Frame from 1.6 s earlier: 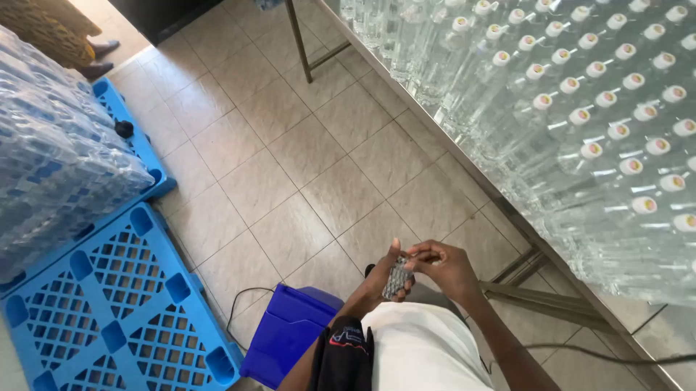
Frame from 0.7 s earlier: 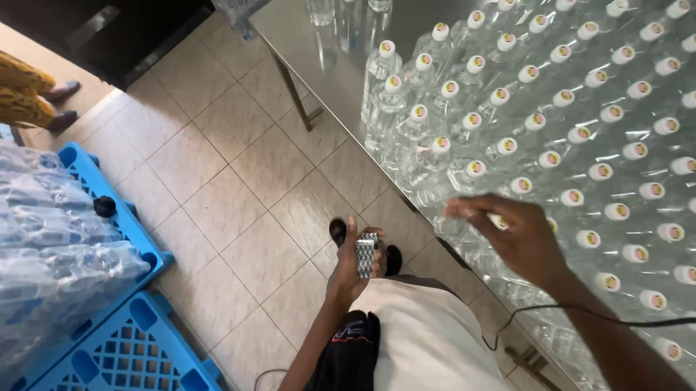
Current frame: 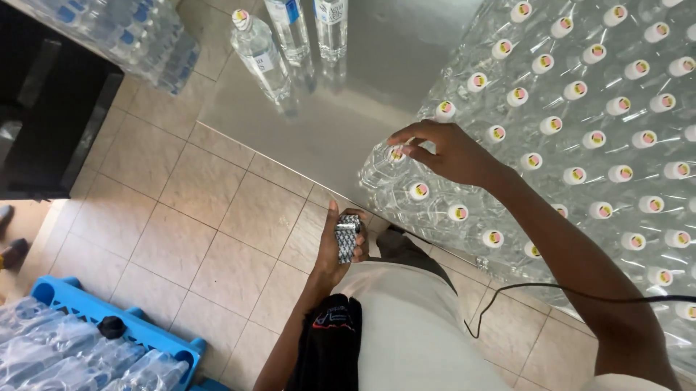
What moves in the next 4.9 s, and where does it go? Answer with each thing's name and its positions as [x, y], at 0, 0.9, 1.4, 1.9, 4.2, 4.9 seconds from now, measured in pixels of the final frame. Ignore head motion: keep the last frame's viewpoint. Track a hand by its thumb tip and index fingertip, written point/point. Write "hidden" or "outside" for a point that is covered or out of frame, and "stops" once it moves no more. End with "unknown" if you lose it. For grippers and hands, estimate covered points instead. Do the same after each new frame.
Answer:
stack of patterned cap seals: [347, 239] [365, 214] [364, 207] [362, 205] [343, 223] [404, 276]
left hand: [329, 203]/[366, 216] [344, 174]/[387, 188] [344, 168]/[385, 180] [340, 167]/[381, 180] [328, 186]/[360, 202] [379, 244]/[417, 251]
right hand: [405, 149]/[391, 142] [401, 161]/[388, 137] [399, 157]/[386, 142] [398, 161]/[384, 144] [462, 146]/[458, 114] [448, 148]/[423, 115]

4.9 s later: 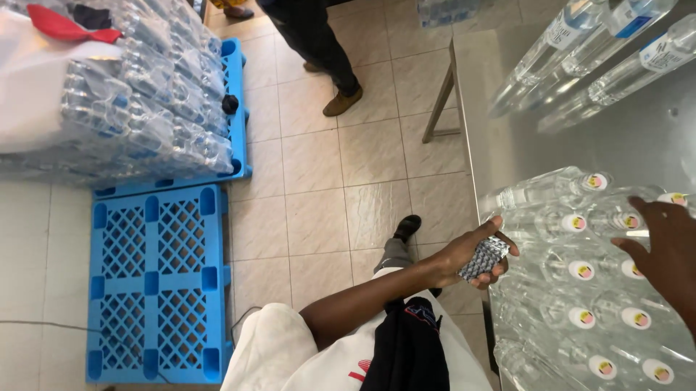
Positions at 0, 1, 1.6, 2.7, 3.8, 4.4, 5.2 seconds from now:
stack of patterned cap seals: [484, 258] [522, 280] [456, 241] [450, 228] [505, 248] [508, 267] [477, 247]
clear plastic cap seal: hidden [557, 274] outside [678, 203] stops
clear plastic cap seal: hidden hidden hidden hidden hidden [540, 258] outside
left hand: [501, 218]/[517, 256] [541, 247]/[548, 279] [461, 199]/[483, 229] [459, 189]/[476, 221] [516, 203]/[537, 247] [535, 226]/[533, 269] [490, 208]/[505, 245]
right hand: [615, 239]/[633, 195] [565, 290]/[568, 276] outside [670, 215]/[677, 184] [517, 267]/[537, 239] [544, 270]/[551, 255] outside

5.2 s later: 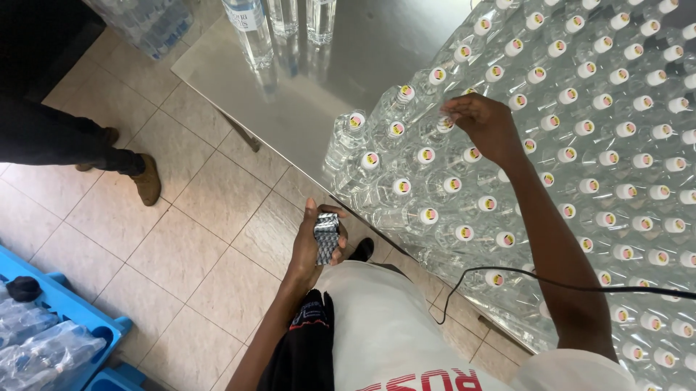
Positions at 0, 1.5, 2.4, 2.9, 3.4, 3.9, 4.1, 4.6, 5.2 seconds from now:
stack of patterned cap seals: [326, 238] [332, 237] [360, 242] [358, 235] [340, 228] [346, 233] [352, 233] [359, 241] [354, 237]
clear plastic cap seal: hidden hidden [364, 221] [410, 165] [427, 149] [426, 154] stops
clear plastic cap seal: hidden hidden hidden hidden hidden hidden hidden [368, 224] [398, 174]
left hand: [306, 202]/[342, 215] [321, 198]/[352, 218] [357, 193]/[380, 224] [352, 199]/[377, 214] [355, 227]/[358, 199] [360, 221]/[368, 206] [364, 224]/[372, 207] [366, 231]/[384, 219] [359, 226]/[376, 213]
right hand: [454, 118]/[447, 104] [445, 134]/[436, 117] [365, 234]/[367, 221] [419, 166]/[413, 154] [437, 152]/[431, 139] [424, 165]/[422, 148] [427, 167]/[423, 148] [369, 238]/[368, 218] [402, 176]/[398, 165]

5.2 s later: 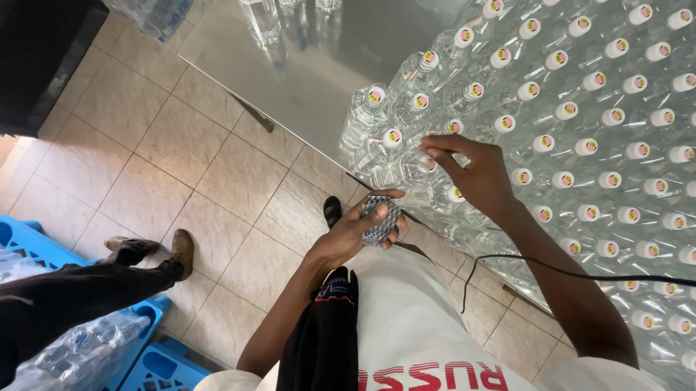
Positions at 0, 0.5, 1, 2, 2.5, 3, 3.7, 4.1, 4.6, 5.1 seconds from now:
stack of patterned cap seals: [380, 219] [370, 216] [356, 215] [348, 211] [367, 228] [360, 220] [363, 222] [374, 222] stops
clear plastic cap seal: [425, 151] [396, 129] [397, 134] stops
clear plastic cap seal: hidden hidden hidden hidden [402, 198] [431, 155] [429, 164] stops
clear plastic cap seal: hidden hidden hidden hidden hidden hidden hidden hidden [449, 182] [510, 114]
left hand: [385, 208]/[402, 192] [373, 201]/[391, 188] [356, 201]/[375, 187] [349, 202]/[370, 183] [373, 220]/[394, 203] [366, 213]/[384, 194] [367, 214]/[384, 196] [380, 214]/[397, 194] [387, 220]/[408, 204] [382, 219]/[398, 200]
right hand: [429, 153]/[425, 141] [403, 127]/[397, 118] [398, 145]/[400, 131] [371, 205]/[364, 171] [408, 195]/[403, 180] [436, 153]/[426, 144] [426, 176]/[421, 158] [389, 223]/[389, 190] [456, 184]/[456, 165] [522, 107]/[514, 94]

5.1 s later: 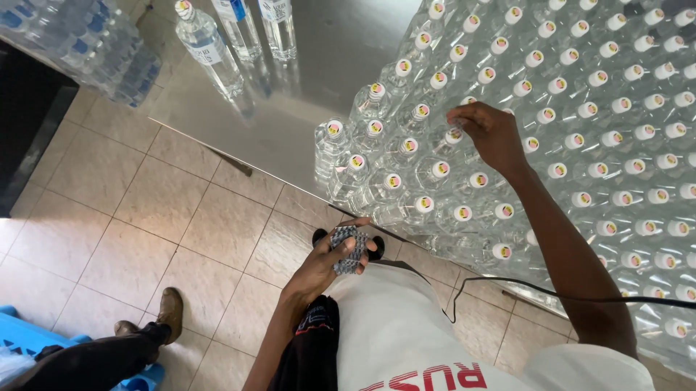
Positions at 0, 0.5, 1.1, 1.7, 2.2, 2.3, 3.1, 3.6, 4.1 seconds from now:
stack of patterned cap seals: [348, 249] [373, 250] [405, 262] [391, 220] [380, 198] [381, 194] [359, 178] [365, 171] [373, 160]
clear plastic cap seal: hidden hidden hidden hidden [398, 181] [402, 179] [404, 59] [403, 67] [401, 57]
left hand: [353, 239]/[367, 219] [378, 241]/[389, 220] [411, 251]/[417, 227] [394, 207]/[410, 188] [390, 187]/[409, 173] [391, 184]/[410, 168] [365, 163]/[376, 153] [372, 154]/[385, 146] [376, 144]/[390, 130]
right hand: [461, 120]/[452, 110] [458, 143]/[459, 123] [455, 148]/[452, 127] [456, 150]/[449, 116] [401, 187]/[403, 171] [408, 178]/[407, 160] [414, 57]/[400, 51] [403, 77]/[399, 60] [399, 105]/[395, 85]

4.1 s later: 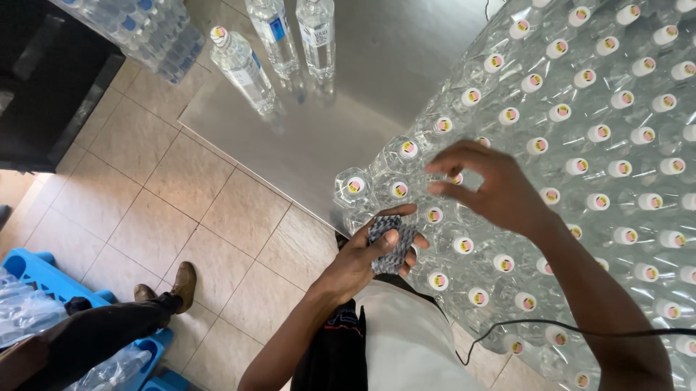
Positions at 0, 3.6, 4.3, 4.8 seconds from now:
clear plastic cap seal: hidden hidden [493, 136] [523, 104]
left hand: [396, 233]/[415, 210] [394, 230]/[419, 206] [407, 244]/[426, 215] [386, 241]/[403, 214]
right hand: [429, 188]/[429, 165] [459, 162]/[455, 135] [505, 135]/[507, 114] [532, 102]/[526, 90]

